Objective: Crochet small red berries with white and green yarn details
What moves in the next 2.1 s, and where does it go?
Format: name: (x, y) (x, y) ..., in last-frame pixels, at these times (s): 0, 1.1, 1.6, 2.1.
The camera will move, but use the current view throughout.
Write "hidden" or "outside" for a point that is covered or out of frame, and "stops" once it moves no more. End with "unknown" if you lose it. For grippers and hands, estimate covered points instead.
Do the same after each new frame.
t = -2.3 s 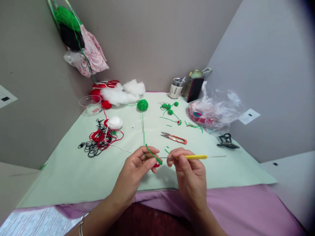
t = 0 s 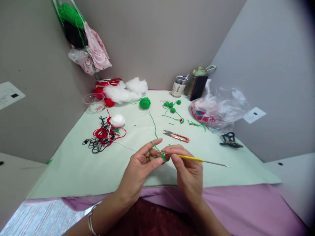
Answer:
yellow-handled crochet hook: (193, 159) (193, 158) (202, 153) (195, 159)

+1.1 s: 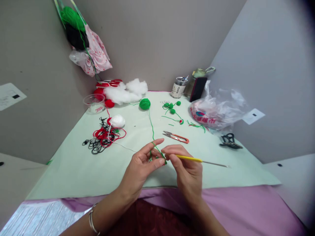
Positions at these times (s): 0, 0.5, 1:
yellow-handled crochet hook: (192, 159) (201, 155) (194, 160)

